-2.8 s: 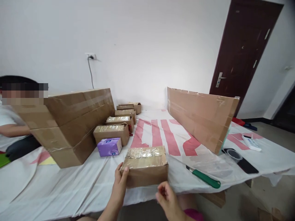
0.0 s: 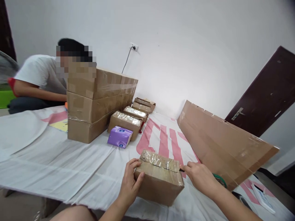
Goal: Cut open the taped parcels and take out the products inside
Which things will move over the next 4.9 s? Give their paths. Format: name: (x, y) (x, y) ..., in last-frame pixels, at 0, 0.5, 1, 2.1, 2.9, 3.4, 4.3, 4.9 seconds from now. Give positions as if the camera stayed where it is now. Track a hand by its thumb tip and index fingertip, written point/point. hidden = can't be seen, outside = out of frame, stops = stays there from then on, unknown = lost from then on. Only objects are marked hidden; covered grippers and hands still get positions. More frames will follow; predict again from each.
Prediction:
small taped cardboard box: (159, 179) (159, 179) (159, 180) (158, 182) (158, 182) (159, 181) (165, 183) (163, 181)
green utility knife: (213, 177) (187, 196) (198, 210) stops
left hand: (141, 171)/(140, 165) (141, 172)/(139, 161) (143, 173)/(141, 160) (141, 168)/(143, 172) (143, 171)/(143, 179) (146, 174)/(146, 178) (145, 183)/(147, 190) (146, 180)/(146, 187)
right hand: (189, 170)/(181, 168) (183, 181)/(180, 183) (182, 175)/(181, 169) (150, 170)/(152, 171) (163, 165)/(162, 169) (178, 163)/(176, 168) outside (173, 157)/(170, 157)

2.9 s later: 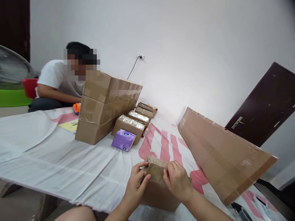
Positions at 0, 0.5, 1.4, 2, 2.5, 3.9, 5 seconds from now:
small taped cardboard box: (162, 185) (163, 184) (169, 186) (167, 185) (166, 187) (164, 184) (164, 184)
left hand: (148, 174)/(147, 182) (150, 177)/(150, 181) (151, 185)/(152, 192) (151, 182)/(151, 189) (151, 183)/(152, 186) (155, 181)/(152, 168) (154, 180)/(152, 163)
right hand: (167, 169)/(166, 173) (181, 168)/(179, 172) outside (176, 162)/(173, 161) (155, 160)/(153, 160) (168, 166)/(165, 160) (162, 167)/(159, 169)

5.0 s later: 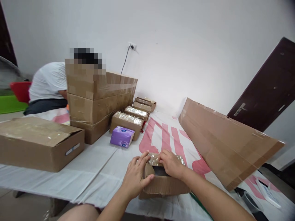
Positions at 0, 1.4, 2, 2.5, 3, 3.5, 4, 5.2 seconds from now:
small taped cardboard box: (165, 177) (170, 182) (173, 180) (174, 181) (171, 184) (171, 182) (167, 178) (160, 170)
pink wet wipes pack: hidden hidden hidden hidden hidden hidden (167, 173) (186, 152)
strip of clear tape: (156, 160) (181, 173) (221, 197) (223, 220) (225, 217) hidden hidden hidden
left hand: (154, 174)/(152, 158) (156, 178)/(156, 160) (155, 175)/(155, 160) (154, 176)/(155, 160) (154, 178)/(154, 159) (154, 177)/(153, 161) (154, 178)/(152, 166) (143, 180)/(134, 152)
right hand: (162, 161)/(159, 163) (193, 172)/(189, 175) (219, 186)/(222, 190) outside/(216, 212) (220, 218)/(221, 208) (211, 177)/(207, 173) (174, 170)/(169, 157) (191, 164)/(192, 149)

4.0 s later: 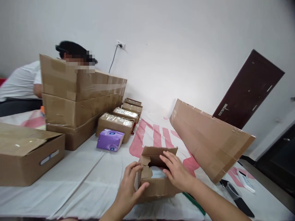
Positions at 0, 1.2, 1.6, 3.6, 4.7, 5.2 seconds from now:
small taped cardboard box: (158, 176) (152, 171) hidden (164, 147) stops
pink wet wipes pack: (158, 173) (175, 151) (162, 195) (162, 173) (144, 174) (144, 173)
left hand: (145, 180)/(143, 168) (133, 183)/(124, 155) unknown
right hand: (164, 169)/(160, 157) (181, 162)/(181, 148) (173, 206)/(166, 182) (161, 179)/(171, 164) (165, 166)/(166, 161) (166, 149)/(165, 149)

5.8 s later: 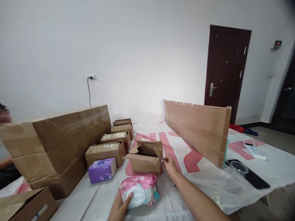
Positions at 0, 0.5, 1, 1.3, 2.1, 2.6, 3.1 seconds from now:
small blue-edged white label: (163, 161) (223, 187) (230, 195) (234, 201) (234, 201) hidden hidden
small blue-edged white label: hidden hidden hidden hidden (160, 162) (185, 171) (233, 193)
right hand: (161, 157)/(161, 157) (216, 181)/(219, 184) (209, 178)/(208, 177) (168, 161)/(168, 160) (159, 158)/(159, 160) (183, 166)/(184, 166) (226, 188)/(228, 188)

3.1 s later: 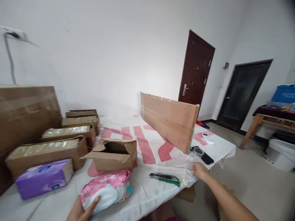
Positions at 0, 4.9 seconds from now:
right hand: (190, 168)/(191, 168) (185, 182)/(180, 171)

